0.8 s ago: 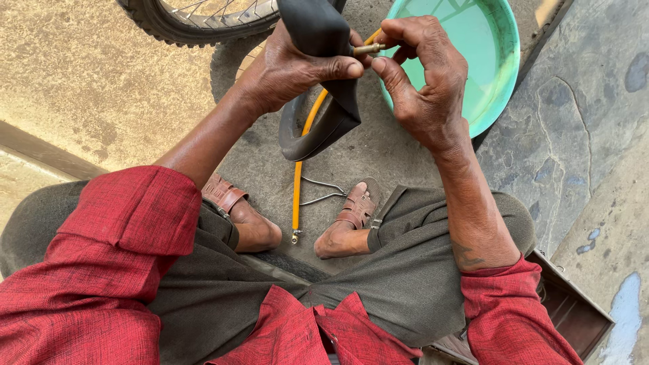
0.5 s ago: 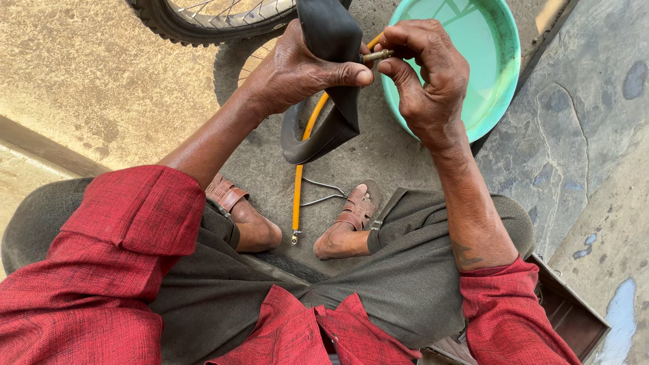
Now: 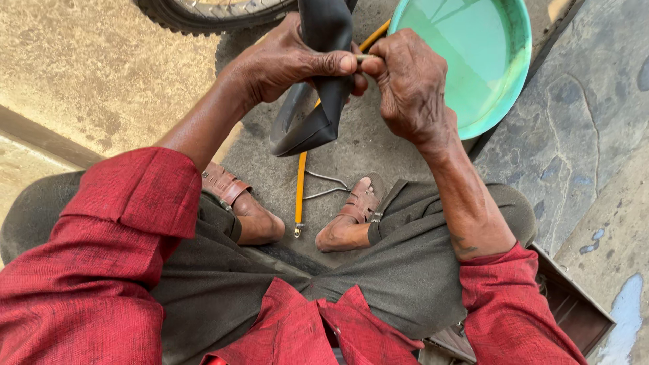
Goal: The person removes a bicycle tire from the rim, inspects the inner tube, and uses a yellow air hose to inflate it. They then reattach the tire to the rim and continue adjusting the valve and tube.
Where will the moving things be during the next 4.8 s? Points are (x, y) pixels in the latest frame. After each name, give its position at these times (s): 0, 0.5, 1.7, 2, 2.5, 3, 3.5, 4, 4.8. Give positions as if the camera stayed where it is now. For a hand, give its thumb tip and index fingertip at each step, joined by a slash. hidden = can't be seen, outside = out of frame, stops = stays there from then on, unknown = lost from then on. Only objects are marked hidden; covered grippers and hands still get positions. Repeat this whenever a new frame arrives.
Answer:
black rubber inner tube: (331, 43) (329, 42) (324, 27) (323, 26) (322, 13) (307, 15) (283, 18) outside (298, 14)
yellow air hose with brass nozzle: (303, 158) (303, 158) (303, 158) (303, 158) (303, 158) (303, 158) (346, 64) (412, 76) (425, 75)
left hand: (351, 69)/(354, 53) (353, 72)/(352, 46) (355, 51)/(343, 37) (352, 50)/(346, 40) (355, 37)/(340, 24) outside outside outside/(311, 10) outside
right hand: (364, 57)/(376, 58) (363, 42)/(368, 59) (362, 37)/(368, 27) (360, 29)/(360, 42) (365, 46)/(355, 56) (301, 224)/(297, 219) (307, 188)/(290, 176) outside outside

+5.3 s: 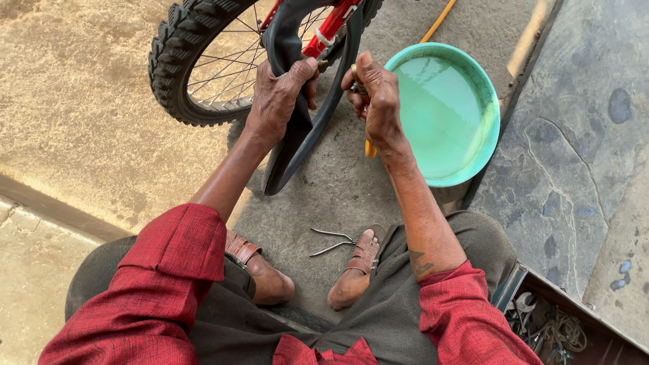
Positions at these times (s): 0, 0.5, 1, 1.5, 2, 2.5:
black rubber inner tube: (299, 101) (313, 74) (309, 72) (316, 74) (296, 76) (299, 75)
yellow air hose with brass nozzle: (370, 149) (340, 140) (338, 141) (339, 145) (346, 155) (340, 154)
left hand: (314, 59)/(316, 77) (338, 75)/(349, 72) (336, 75)/(349, 73) (338, 79)/(343, 78) (312, 88)/(308, 103) (314, 90)/(309, 107)
right hand: (373, 54)/(348, 86) (377, 51)/(329, 68) (374, 55)/(325, 70) (361, 57)/(331, 85) (326, 73)/(319, 105) (329, 74)/(310, 104)

